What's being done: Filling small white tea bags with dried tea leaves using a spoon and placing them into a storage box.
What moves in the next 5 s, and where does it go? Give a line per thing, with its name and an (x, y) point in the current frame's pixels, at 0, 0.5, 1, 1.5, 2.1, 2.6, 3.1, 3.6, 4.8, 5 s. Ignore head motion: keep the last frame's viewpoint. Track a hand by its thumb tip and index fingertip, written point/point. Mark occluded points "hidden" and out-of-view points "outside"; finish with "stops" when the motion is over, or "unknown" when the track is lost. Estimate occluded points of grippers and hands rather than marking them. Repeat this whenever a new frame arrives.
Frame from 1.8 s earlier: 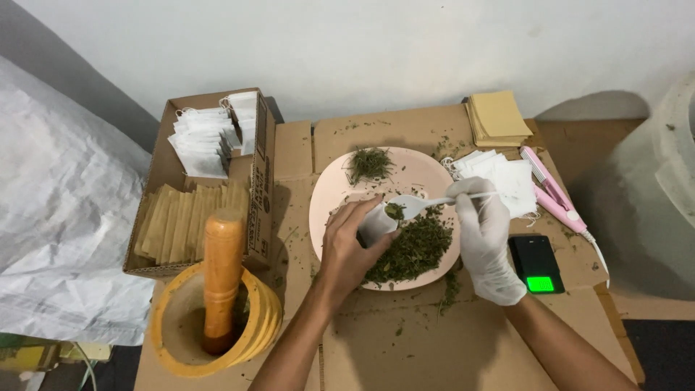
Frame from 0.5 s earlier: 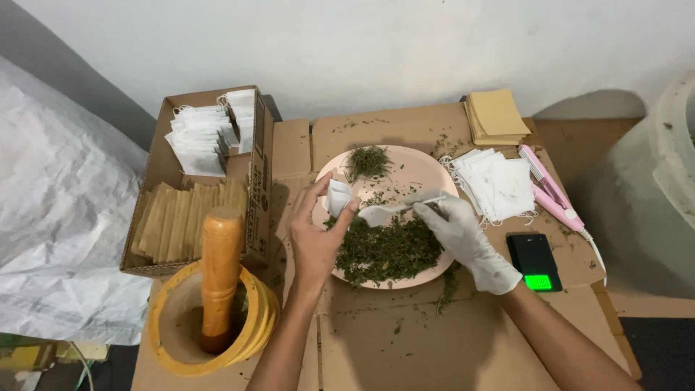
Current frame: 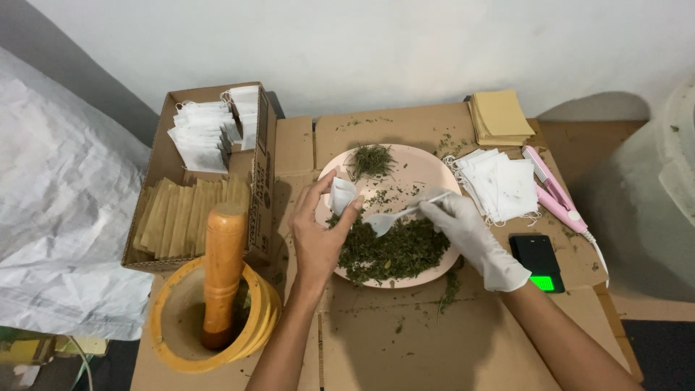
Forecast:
white plastic spoon: (402, 214) (440, 190) (422, 212) (417, 192) (418, 217) (419, 240) stops
white tea bag: (343, 194) (372, 214) (376, 219) (354, 212) (386, 227) (405, 207) (406, 210) (407, 217) stops
left hand: (359, 205)/(333, 173) (390, 227)/(371, 190) (395, 228)/(380, 190) (349, 202)/(359, 184) (379, 198)/(404, 183) (402, 224)/(393, 235) (411, 227)/(409, 227) (398, 223)/(402, 223) (386, 216)/(387, 227) (394, 217)/(391, 220)
right hand: (414, 201)/(421, 225) (479, 180)/(465, 182) (445, 206)/(430, 209) (428, 203)/(423, 199) (402, 243)/(401, 216) (406, 214)/(414, 215) (404, 217)/(413, 201) (401, 213)/(407, 208) (409, 217)/(416, 210) (411, 220)/(413, 213)

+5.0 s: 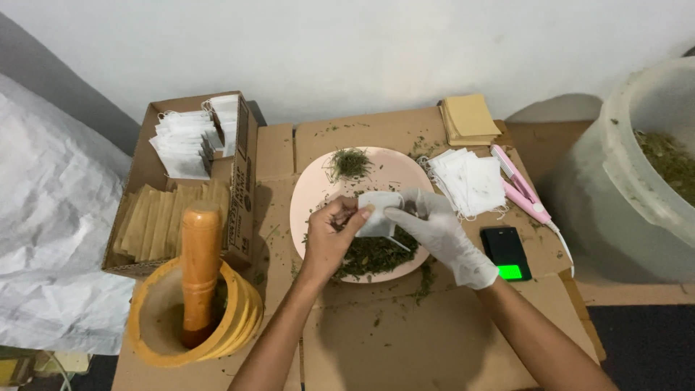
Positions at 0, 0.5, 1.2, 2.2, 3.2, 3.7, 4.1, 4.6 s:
white tea bag: (378, 214) (451, 220) (516, 238) (517, 240) (535, 224) (390, 170) (276, 137) (177, 157)
left hand: (366, 212)/(364, 215) (445, 203)/(440, 204) (524, 214)/(518, 219) (508, 206)/(501, 217) (535, 221)/(530, 186) (382, 169)/(372, 170) (248, 134)/(252, 112) (158, 167)/(154, 162)
right hand: (381, 213)/(383, 207) (471, 217)/(478, 203) (543, 241)/(552, 231) (568, 249)/(562, 239) (558, 226)/(558, 215) (391, 178)/(387, 156) (293, 148)/(291, 142) (180, 152)/(183, 148)

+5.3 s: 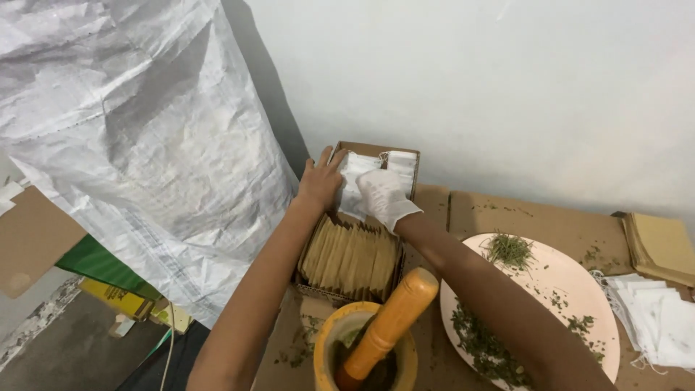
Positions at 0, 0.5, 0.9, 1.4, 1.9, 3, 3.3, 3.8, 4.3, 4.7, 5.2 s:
white tea bag: hidden hidden hidden hidden hidden outside outside (592, 302) (566, 304) (570, 312) (564, 309)
left hand: (330, 193)/(334, 181) (335, 197)/(340, 173) (339, 179)/(345, 156) (497, 250)/(506, 243) outside/(657, 385) outside outside (589, 301)/(578, 298) (567, 304)/(554, 301) (580, 311)/(570, 313) (570, 304)/(560, 308)
right hand: (357, 202)/(367, 191) (357, 206)/(367, 190) (356, 198)/(370, 189) (493, 241)/(507, 240) outside outside outside (607, 313)/(624, 296) (564, 317)/(567, 296) (566, 324)/(568, 313) (581, 319)/(591, 307)

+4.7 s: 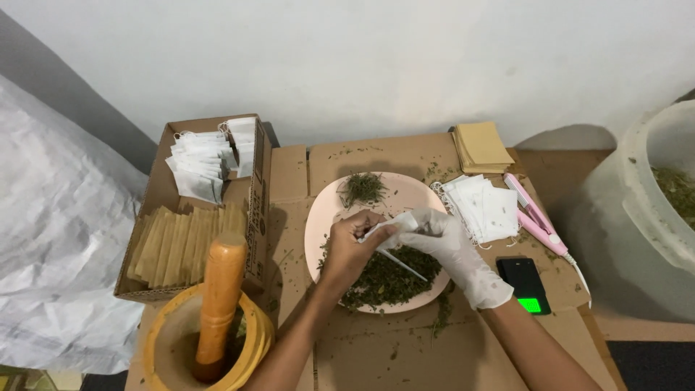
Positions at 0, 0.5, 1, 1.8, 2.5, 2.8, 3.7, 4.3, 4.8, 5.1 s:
white plastic spoon: (393, 258) (393, 258) (393, 258) (393, 258) (386, 250) (381, 220) (406, 256) (435, 236) (436, 227) (432, 216)
white tea bag: (391, 228) (388, 227) (387, 230) (390, 235) (338, 231) (319, 225) (324, 227) (333, 228) (345, 231) (346, 230)
left hand: (396, 225)/(393, 229) (389, 221)/(386, 228) (406, 241)/(388, 201) (403, 244)/(396, 213) (358, 234)/(336, 211) (340, 225)/(316, 208) (346, 225)/(322, 209) (355, 231)/(332, 210) (360, 235)/(346, 214) (364, 237)/(345, 218)
right hand: (389, 240)/(391, 229) (401, 231)/(408, 218) (402, 225)/(403, 223) (397, 232)/(405, 229) (395, 261)/(404, 253) (399, 225)/(401, 219) (424, 253)/(422, 248) (460, 239)/(465, 233) (453, 223)/(466, 226) (454, 201)/(448, 204)

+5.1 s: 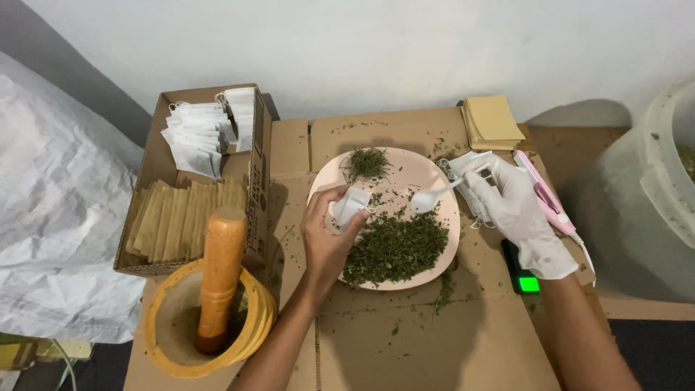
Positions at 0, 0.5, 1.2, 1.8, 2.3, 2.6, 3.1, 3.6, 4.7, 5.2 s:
white plastic spoon: (441, 192) (420, 217) (408, 216) (412, 222) (438, 200) (431, 187) (400, 196) (412, 197) (375, 190) (377, 203)
white tea bag: (350, 205) (352, 206) (351, 206) (353, 206) (359, 211) (368, 216) (364, 218) (344, 202) (330, 197) (332, 196)
left hand: (369, 213)/(350, 193) (372, 215)/(353, 196) (374, 215)/(352, 195) (373, 214)/(351, 198) (382, 220)/(360, 194) (389, 228)/(368, 193) (385, 229)/(371, 197) (367, 209)/(340, 181) (355, 203)/(326, 178) (355, 200)/(325, 177)
right hand: (465, 176)/(458, 180) (444, 200)/(434, 210) (437, 203)/(425, 208) (434, 208)/(427, 216) (474, 181)/(459, 184) (474, 163)/(457, 169) (409, 185)/(394, 191) (446, 186)/(430, 187) (402, 174)/(392, 175) (396, 183)/(389, 189)

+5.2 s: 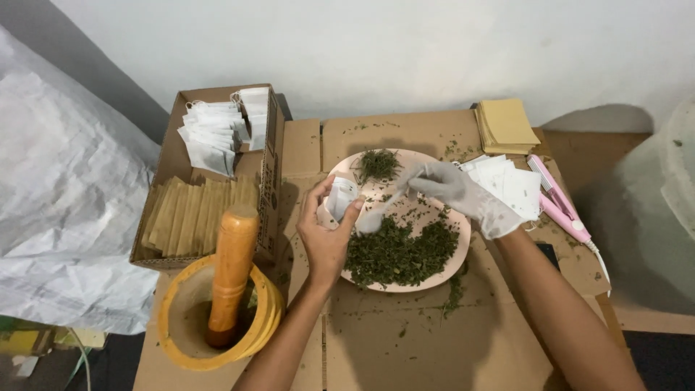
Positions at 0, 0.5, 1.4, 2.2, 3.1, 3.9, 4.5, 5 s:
white plastic spoon: (387, 205) (406, 220) (416, 204) (444, 188) (419, 195) (444, 219) (414, 229) (407, 235)
white tea bag: (342, 198) (344, 200) (344, 202) (370, 214) (372, 217) (348, 203) stops
left hand: (365, 202)/(336, 178) (369, 206)/(341, 181) (369, 207)/(342, 183) (397, 226)/(374, 194) (394, 227)/(373, 196) (370, 209)/(344, 184) stops
right hand: (407, 185)/(400, 191) (432, 205)/(421, 206) (447, 194)/(435, 193) (489, 162)/(469, 171) (429, 184)/(417, 184) (478, 209)/(463, 211) (451, 220)/(438, 218) (439, 224)/(428, 229)

